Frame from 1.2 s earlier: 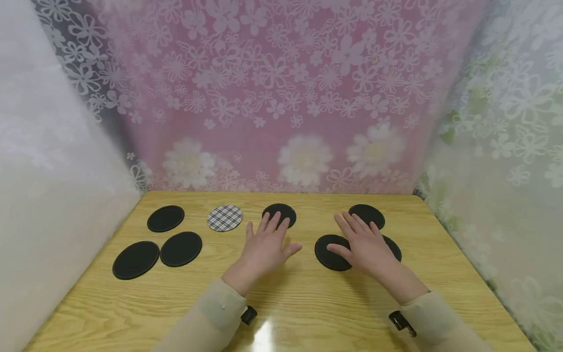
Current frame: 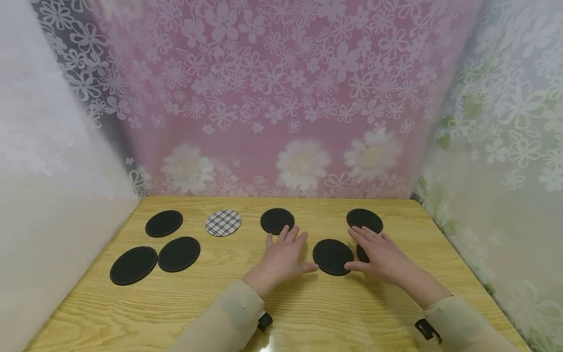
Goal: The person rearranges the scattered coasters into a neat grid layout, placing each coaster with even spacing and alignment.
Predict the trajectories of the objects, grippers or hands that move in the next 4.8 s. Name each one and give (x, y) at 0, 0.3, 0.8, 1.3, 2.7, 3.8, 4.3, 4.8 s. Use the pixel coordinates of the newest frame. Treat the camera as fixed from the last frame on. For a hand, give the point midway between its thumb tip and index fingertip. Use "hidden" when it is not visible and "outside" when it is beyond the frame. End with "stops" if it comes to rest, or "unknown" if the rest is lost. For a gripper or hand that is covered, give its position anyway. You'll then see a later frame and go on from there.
round black coaster: (333, 257) (333, 257) (333, 257) (333, 257) (333, 257) (309, 254) (303, 255) (303, 256)
left hand: (318, 249) (321, 250) (325, 253) (326, 257) (326, 259) (301, 256) (298, 257) (297, 258)
right hand: (352, 247) (351, 250) (352, 255) (351, 259) (350, 261) (324, 258) stops

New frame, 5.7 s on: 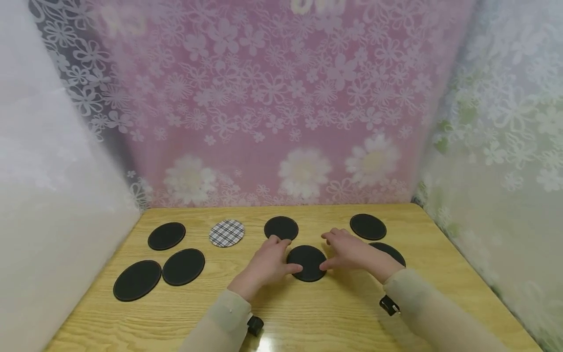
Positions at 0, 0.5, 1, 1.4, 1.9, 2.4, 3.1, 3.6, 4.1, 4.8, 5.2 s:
round black coaster: (281, 229) (281, 229) (281, 229) (281, 229) (281, 229) (282, 230) (285, 226) (297, 225) (302, 229) stops
left hand: (302, 253) (290, 234) (283, 229) (280, 231) (278, 234) (279, 235) (281, 229) (293, 229) (299, 233) stops
right hand: (326, 253) (318, 230) (308, 225) (300, 225) (297, 228) (298, 232) (301, 226) (313, 224) (317, 229) stops

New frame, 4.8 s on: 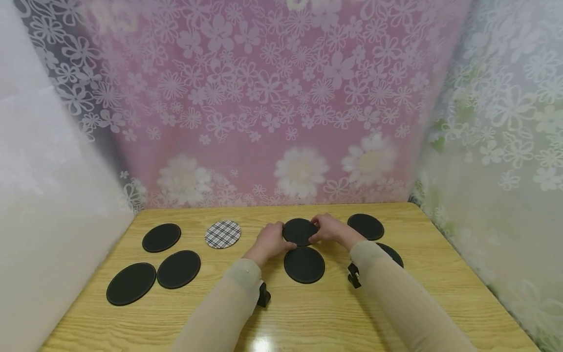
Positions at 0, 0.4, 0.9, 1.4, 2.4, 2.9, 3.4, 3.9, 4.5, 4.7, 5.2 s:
left hand: (297, 235) (297, 235) (297, 235) (298, 233) (319, 233) (344, 242) (364, 253) (375, 262) stops
right hand: (315, 231) (317, 231) (317, 231) (325, 230) (368, 244) (388, 254) (401, 261) (405, 265) stops

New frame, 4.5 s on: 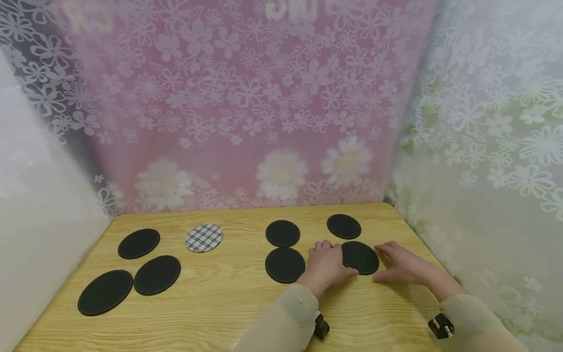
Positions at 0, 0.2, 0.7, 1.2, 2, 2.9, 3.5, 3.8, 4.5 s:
round black coaster: (359, 258) (359, 258) (359, 258) (359, 258) (349, 253) (326, 255) (325, 260) stops
left hand: (354, 263) (354, 261) (355, 261) (355, 263) (344, 256) (322, 260) (320, 263) stops
right hand: (380, 261) (379, 261) (378, 261) (379, 262) (367, 258) (345, 258) (344, 261) stops

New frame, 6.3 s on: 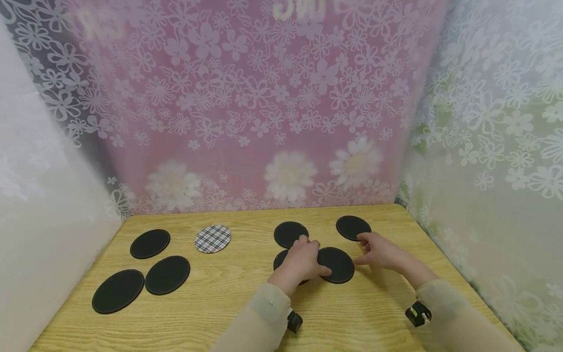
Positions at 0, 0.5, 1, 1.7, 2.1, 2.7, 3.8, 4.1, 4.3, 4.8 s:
round black coaster: (354, 228) (354, 228) (354, 228) (354, 228) (354, 228) (353, 228) (343, 224) (334, 225) (329, 226) (326, 229)
left hand: (330, 257) (330, 238) (330, 230) unknown
right hand: (361, 248) (365, 234) (367, 231) (367, 229) (368, 230) (368, 233) (357, 227) (349, 227) (346, 229) (342, 231)

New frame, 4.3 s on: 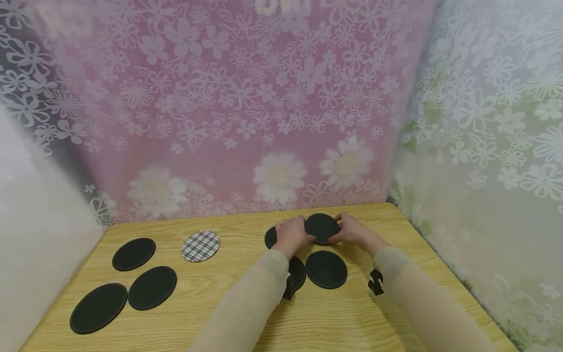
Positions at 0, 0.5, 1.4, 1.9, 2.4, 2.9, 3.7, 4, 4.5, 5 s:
left hand: (316, 228) (313, 233) (310, 235) (310, 235) (302, 230) (269, 230) (218, 239) (206, 243) (197, 250) (198, 256)
right hand: (338, 230) (334, 233) (333, 236) (333, 237) (327, 225) (297, 222) (256, 228) (245, 236) (229, 244) (225, 246)

